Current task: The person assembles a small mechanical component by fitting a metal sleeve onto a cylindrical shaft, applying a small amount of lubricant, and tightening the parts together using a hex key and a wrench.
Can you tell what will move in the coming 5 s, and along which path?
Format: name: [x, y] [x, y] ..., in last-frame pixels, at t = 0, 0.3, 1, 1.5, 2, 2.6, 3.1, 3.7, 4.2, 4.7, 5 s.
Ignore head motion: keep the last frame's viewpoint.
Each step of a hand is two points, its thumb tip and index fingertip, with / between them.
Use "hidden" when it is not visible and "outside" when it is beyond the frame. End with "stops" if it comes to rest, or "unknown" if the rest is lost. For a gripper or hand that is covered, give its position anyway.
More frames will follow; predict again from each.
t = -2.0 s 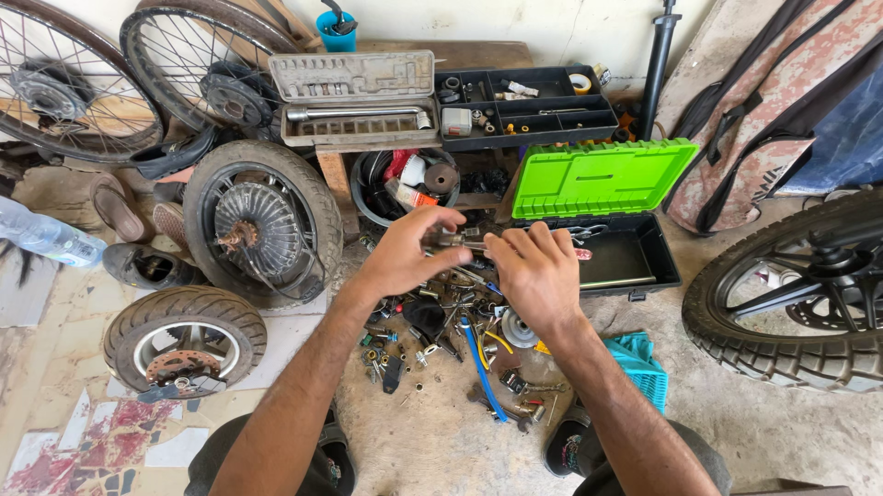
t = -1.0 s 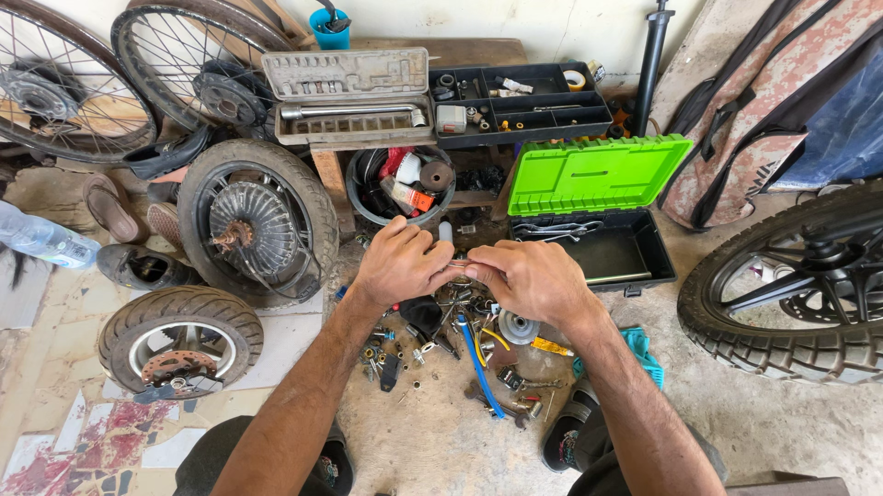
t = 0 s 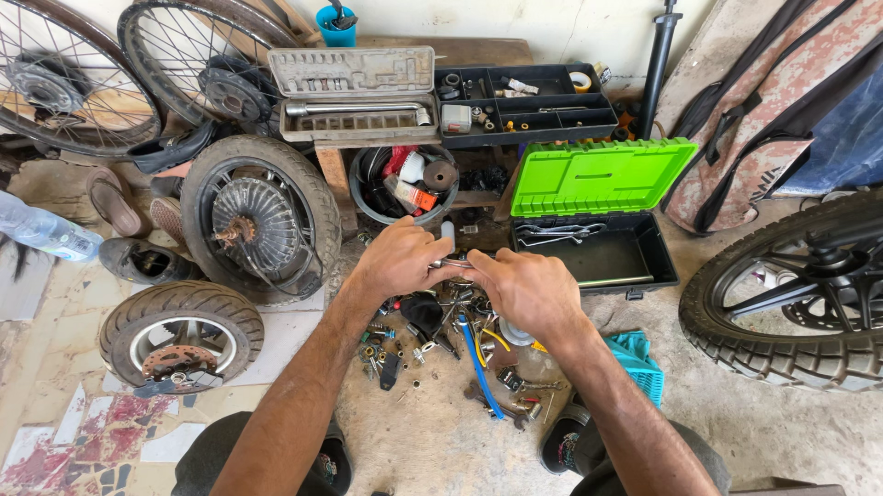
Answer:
chrome metal socket sleeve: [436, 263] [436, 262] [436, 259] [430, 258] [432, 256] [436, 251] [429, 263] [396, 244] [412, 242] [407, 220] [419, 217]
red and white toothbrush: [499, 274] [497, 271] [495, 276] [494, 262] [494, 266] [493, 277] [496, 260] [521, 240] [515, 230] [497, 247] [498, 244]
left hand: [460, 276]/[440, 254] [461, 267]/[434, 245] [455, 261]/[432, 248] [445, 267]/[427, 252] [445, 257]/[423, 249] [441, 249]/[423, 237] [445, 280]/[428, 269] [426, 253]/[393, 248] [446, 253]/[429, 224] [454, 233]/[423, 205] [459, 234]/[417, 206]
right hand: [469, 274]/[477, 259] [467, 270]/[479, 266] [467, 268]/[480, 274] [471, 268]/[475, 252] [469, 270]/[481, 259] [473, 264]/[498, 275] [482, 266]/[483, 254] [514, 243]/[529, 251] [523, 237]/[512, 249] [512, 251]/[495, 259] [512, 249]/[496, 258]

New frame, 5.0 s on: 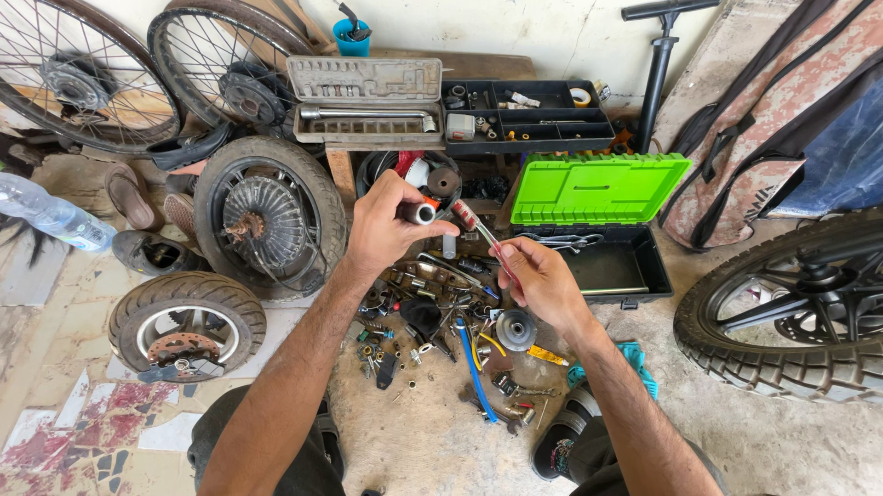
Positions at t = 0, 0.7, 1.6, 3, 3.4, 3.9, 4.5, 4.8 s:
chrome metal socket sleeve: [418, 214] [421, 208] [427, 193] [442, 210] [443, 216] [458, 209] [468, 241] [458, 225]
red and white toothbrush: [493, 244] [491, 237] [494, 236] [490, 242] [472, 257] [519, 236] [534, 237] [521, 246]
left hand: [454, 231]/[416, 203] [450, 227]/[440, 187] [423, 189]/[427, 179] [431, 196]/[449, 203] [423, 198]/[448, 204] [454, 193]/[464, 209] [468, 221]/[455, 257] [465, 228]/[464, 219]
right hand: [505, 249]/[491, 257] [505, 246]/[490, 252] [508, 244]/[493, 249] [485, 244]/[487, 225] [483, 242]/[459, 265] [498, 234]/[502, 221] [513, 249]/[505, 229] [505, 250]/[503, 237]

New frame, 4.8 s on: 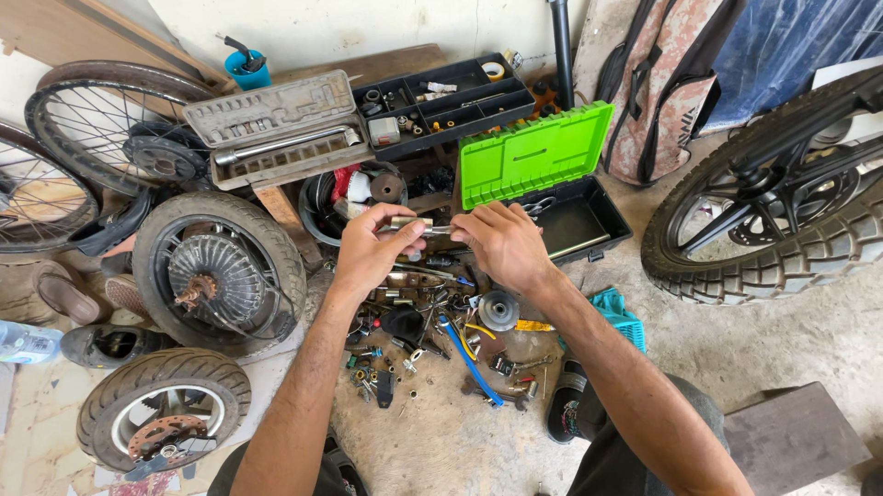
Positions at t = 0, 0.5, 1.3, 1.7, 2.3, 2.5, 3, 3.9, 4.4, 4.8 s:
chrome metal socket sleeve: [411, 225] [422, 232] [428, 237] [421, 258] [430, 230] [427, 240] [427, 266] [419, 270] stops
red and white toothbrush: [476, 229] [472, 238] [472, 249] [481, 239] [482, 235] [478, 246] [479, 260] [464, 266] [475, 252] [472, 251]
left hand: [418, 226]/[415, 218] [409, 222]/[420, 215] [436, 250]/[438, 231] [426, 231]/[430, 264] [441, 244]/[432, 223] [436, 246]/[429, 237] [453, 277]/[443, 253] [427, 268]/[426, 257] [436, 285]/[423, 292] [429, 279]/[409, 269]
right hand: [462, 237]/[457, 224] [453, 247]/[466, 231] [455, 246]/[454, 256] [464, 253]/[442, 237] [455, 235]/[468, 232] [455, 244]/[470, 244] [459, 273]/[468, 259] [446, 271]/[451, 276] [455, 276]/[437, 259] [443, 266]/[436, 253]

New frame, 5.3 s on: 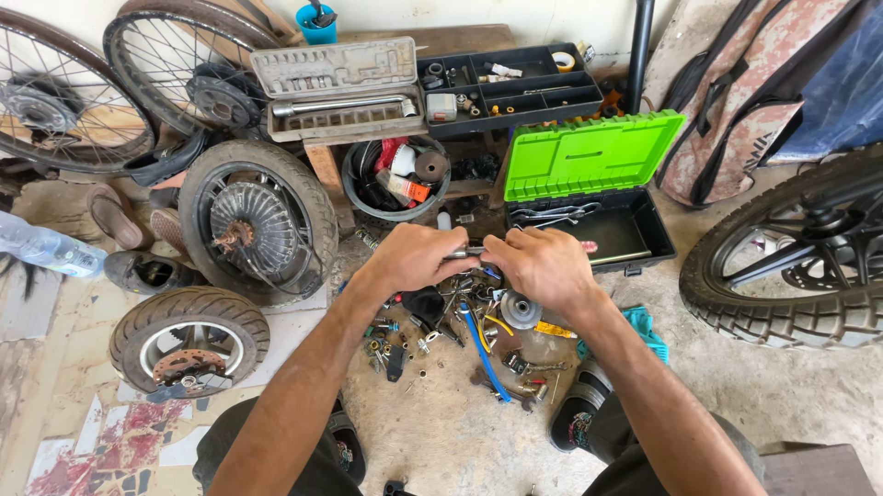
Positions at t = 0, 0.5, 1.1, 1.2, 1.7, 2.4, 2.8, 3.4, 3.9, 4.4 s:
chrome metal socket sleeve: [458, 252] [458, 257] [376, 228] [365, 225] [442, 233] [471, 234] [474, 223] [456, 206] [410, 200] [413, 219]
red and white toothbrush: [526, 249] [521, 255] [617, 224] [628, 234] [552, 234] [528, 240] [536, 245] [518, 249] [460, 276] [445, 291]
left hand: [474, 265]/[451, 250] [468, 271]/[449, 254] [406, 237]/[388, 232] [389, 234]/[372, 226] [450, 242]/[459, 215] [498, 244]/[492, 209] [493, 237]/[463, 225] [465, 207]/[447, 203] [421, 199]/[405, 201] [420, 215]/[407, 215]
right hand: [483, 258]/[490, 247] [486, 261]/[487, 249] [577, 225]/[583, 214] [596, 231]/[605, 219] [547, 233]/[541, 228] [505, 218]/[498, 225] [509, 226]/[512, 243] [507, 243]/[501, 230] [453, 273]/[457, 267] [442, 293]/[444, 289]

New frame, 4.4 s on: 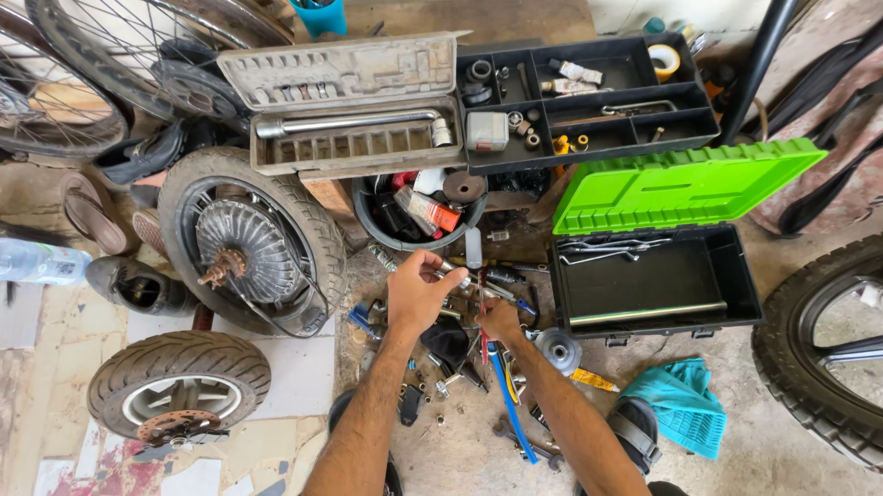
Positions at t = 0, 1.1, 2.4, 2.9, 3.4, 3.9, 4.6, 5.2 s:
chrome metal socket sleeve: [453, 276] [465, 273] [646, 188] [637, 190] [621, 195] [623, 197] [615, 162] [710, 96]
left hand: [463, 272]/[444, 267] [476, 270]/[458, 264] [557, 193]/[573, 154] [534, 192]/[563, 133] [484, 154]/[506, 115] [481, 155]/[500, 128] [525, 170]/[532, 158] [639, 155]/[654, 140]
right hand: [477, 316]/[480, 310] [488, 294]/[474, 266] [637, 202]/[629, 189] [627, 206]/[622, 191] [612, 212]/[607, 199] [615, 214]/[611, 200] [610, 178]/[604, 169] [707, 120]/[708, 92]

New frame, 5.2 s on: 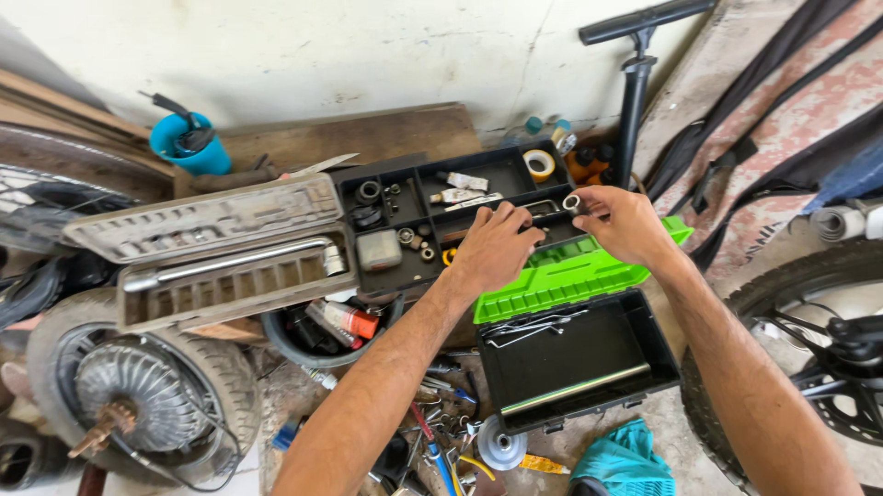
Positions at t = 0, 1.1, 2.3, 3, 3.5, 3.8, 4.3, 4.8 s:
chrome metal socket sleeve: [573, 204] [555, 220] hidden [563, 225] stops
small metal bolt: hidden hidden [491, 218] [398, 205] hidden hidden hidden hidden
left hand: [528, 258]/[537, 243] [539, 220]/[529, 211] [513, 222]/[508, 213] [393, 234]/[388, 216] [381, 247]/[378, 227] [380, 247]/[377, 227] [376, 257]/[375, 237] [372, 353]/[369, 348]
right hand: [577, 223]/[572, 198] [567, 235]/[552, 214] [542, 223]/[536, 194] [405, 202]/[405, 197] [396, 214]/[391, 210] [393, 213]/[391, 209] [399, 237]/[402, 230] [403, 355]/[403, 347]

